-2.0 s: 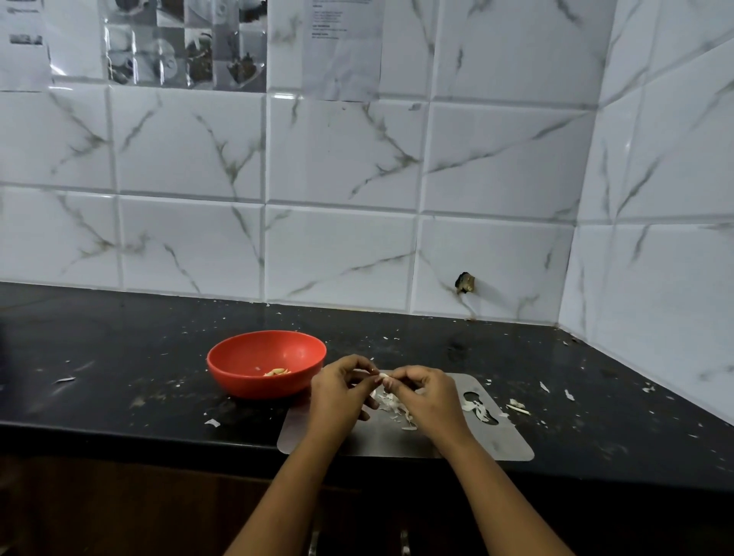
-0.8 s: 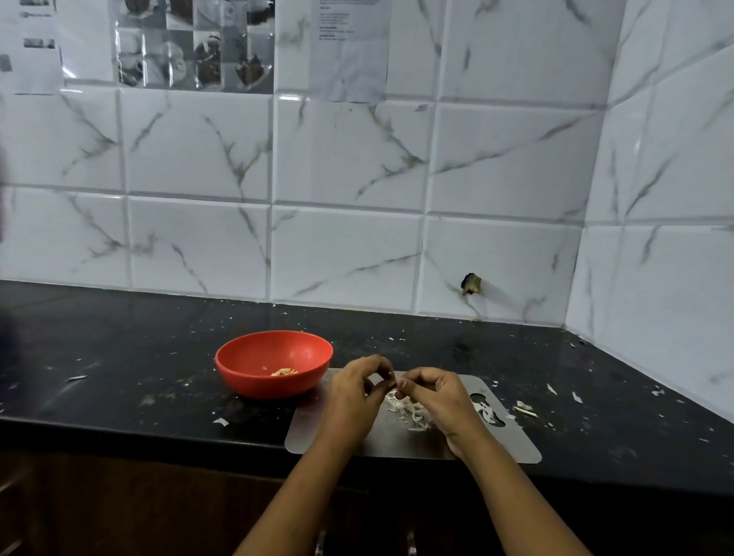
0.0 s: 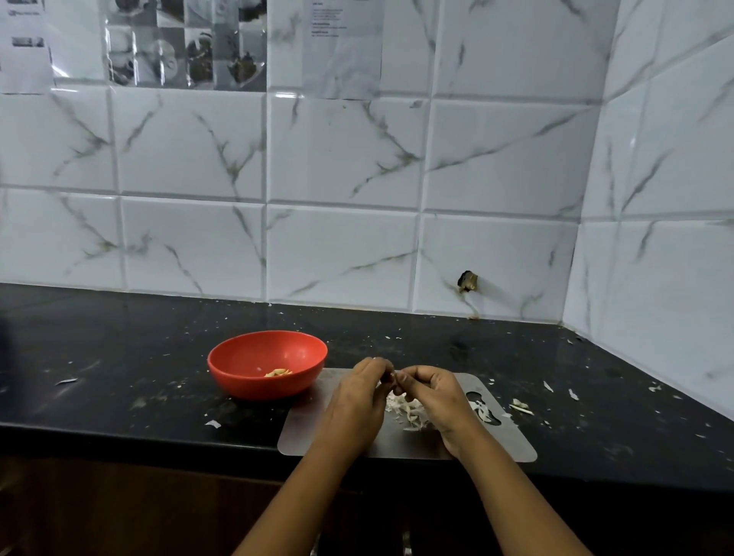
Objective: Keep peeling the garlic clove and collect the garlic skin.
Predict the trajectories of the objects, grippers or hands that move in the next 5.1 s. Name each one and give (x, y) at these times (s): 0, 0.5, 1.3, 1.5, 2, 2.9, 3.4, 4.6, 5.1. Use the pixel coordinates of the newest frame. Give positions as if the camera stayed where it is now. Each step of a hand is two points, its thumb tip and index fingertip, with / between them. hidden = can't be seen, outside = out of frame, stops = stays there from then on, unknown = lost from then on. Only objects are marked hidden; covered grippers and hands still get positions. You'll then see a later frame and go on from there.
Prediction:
right hand: (393, 372)/(386, 380) (394, 372)/(387, 374) (400, 373)/(391, 374) (393, 377)/(386, 381) (392, 388)/(381, 393) (389, 396)/(381, 394) (390, 399)/(383, 399) (396, 386)/(390, 390) (394, 385)/(390, 389)

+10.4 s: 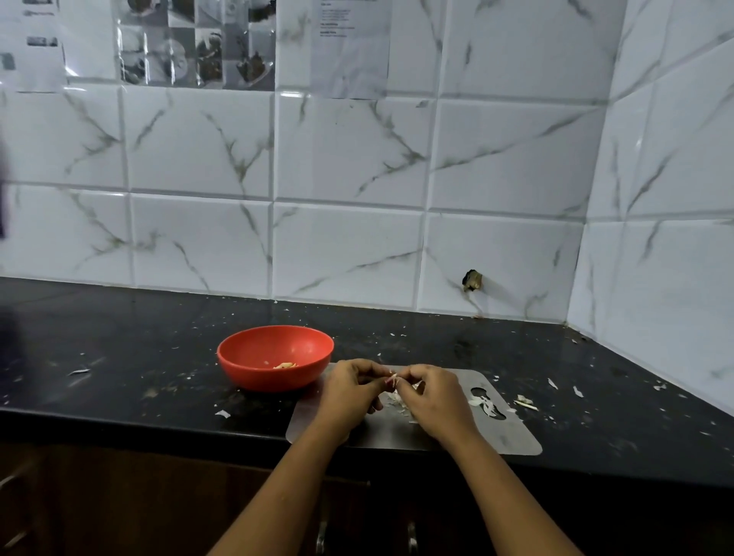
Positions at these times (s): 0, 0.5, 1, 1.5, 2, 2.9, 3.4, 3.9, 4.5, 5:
garlic clove: (391, 379) (392, 380) (393, 378) (393, 377) (382, 373) (393, 378) (384, 374) (376, 373) (397, 372) (401, 372)
left hand: (391, 382)/(392, 378) (389, 383)/(391, 380) (386, 378)/(404, 366) (390, 378)/(391, 371) (377, 375)/(383, 371) (388, 379)/(396, 376) (387, 372)/(386, 374) (375, 371)/(377, 370) (393, 371)/(397, 373) (400, 374)/(410, 364)
right hand: (394, 378)/(388, 386) (396, 381)/(391, 389) (395, 377)/(391, 384) (400, 378)/(395, 382) (420, 373)/(415, 380) (400, 375)/(401, 378) (418, 365)/(413, 366) (409, 362)/(411, 385) (403, 376)/(400, 371) (410, 371)/(408, 363)

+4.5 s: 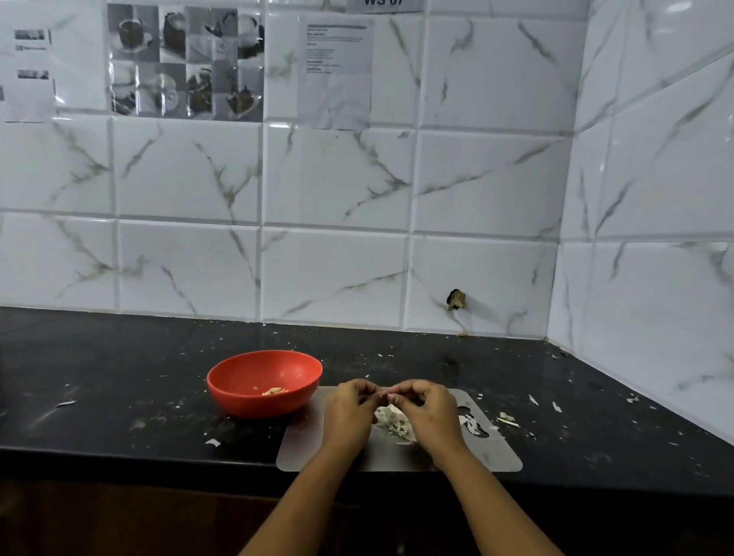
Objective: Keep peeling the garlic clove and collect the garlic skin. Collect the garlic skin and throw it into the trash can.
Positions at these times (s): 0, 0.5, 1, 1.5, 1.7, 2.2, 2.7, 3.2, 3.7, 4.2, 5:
garlic clove: (384, 394) (388, 394) (373, 392) (273, 379) hidden hidden hidden hidden hidden hidden hidden
pile of garlic skins: (396, 423) (396, 423) (396, 423) (356, 420) (365, 419) (384, 419) (408, 424) (415, 428) stops
left hand: (381, 393)/(384, 396) (387, 396)/(396, 386) (376, 393)/(375, 391) (273, 377)/(280, 372) (264, 380)/(274, 374) (362, 392)/(372, 381) (372, 411)/(389, 403) (385, 404)/(398, 396) (387, 398)/(405, 393) (392, 397)/(410, 391) (396, 399)/(408, 391)
right hand: (390, 398)/(387, 394) (397, 393)/(395, 385) (400, 402)/(387, 415) (354, 407)/(350, 401) (362, 408)/(355, 407) (392, 418)/(383, 410) (410, 392)/(398, 393) (474, 433)/(458, 429) (437, 397)/(426, 376) (525, 423)/(506, 416) (476, 406)/(467, 404)

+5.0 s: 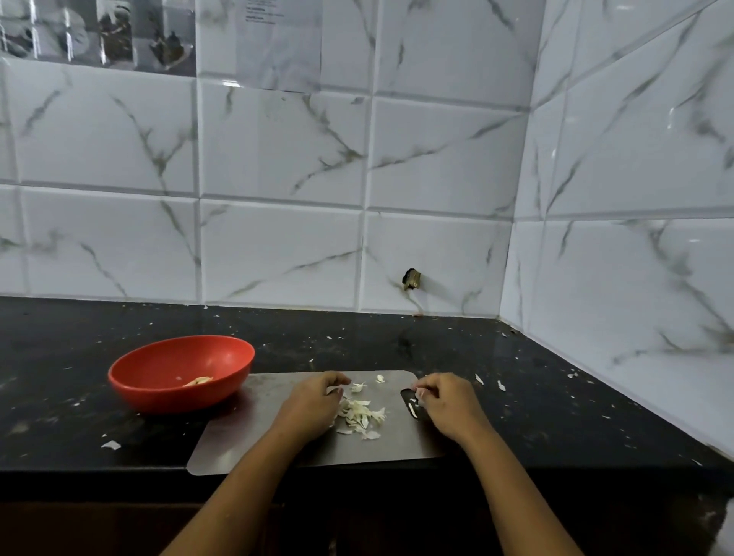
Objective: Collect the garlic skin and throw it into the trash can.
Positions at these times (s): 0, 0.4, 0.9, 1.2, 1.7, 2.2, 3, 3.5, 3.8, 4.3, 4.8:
pile of garlic skins: (359, 416) (359, 416) (359, 416) (359, 416) (353, 414) (346, 414) (323, 426) (308, 429) (295, 422) (287, 452) (304, 483)
left hand: (336, 385)/(350, 376) (329, 380)/(347, 373) (322, 383)/(339, 373) (307, 386)/(327, 365) (312, 368)/(319, 358) (293, 346)/(312, 343) (259, 374)/(284, 371) (287, 497)/(349, 507) (295, 492)/(350, 503) (302, 480)/(323, 473) (304, 509)/(322, 494)
right hand: (420, 389)/(412, 386) (411, 395)/(410, 405) (420, 398)/(413, 394) (399, 366)/(391, 369) (336, 360)/(328, 377) (365, 352)/(365, 361) (329, 401)/(322, 391) (290, 409)/(300, 382) (267, 437)/(276, 427) (276, 451)/(277, 452) (298, 482)/(288, 480)

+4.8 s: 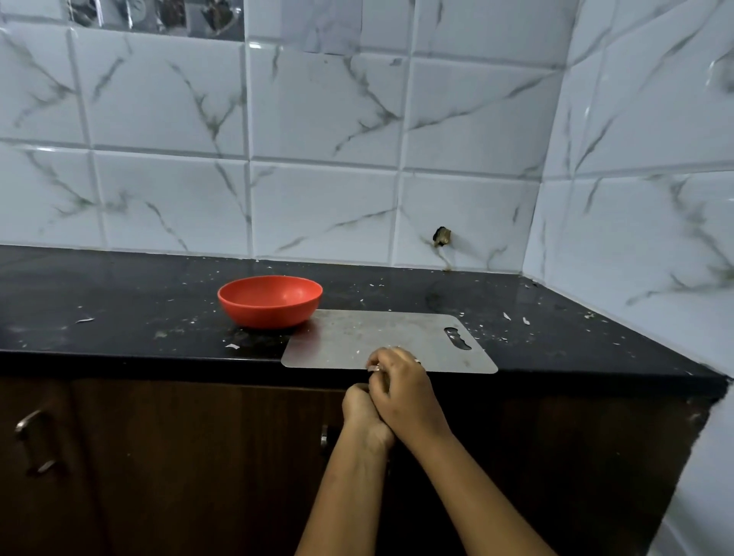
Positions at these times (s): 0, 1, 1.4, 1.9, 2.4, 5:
pile of garlic skins: (380, 373) (388, 391) (388, 393) (382, 394) (378, 394) outside
left hand: (383, 388)/(399, 374) (381, 383)/(402, 360) (380, 385)/(403, 364) (372, 380)/(396, 358) (371, 385)/(395, 368) outside
right hand: (378, 369)/(369, 369) (385, 317)/(358, 346) (396, 299)/(357, 325) (369, 323)/(349, 360) (390, 313)/(355, 341) outside

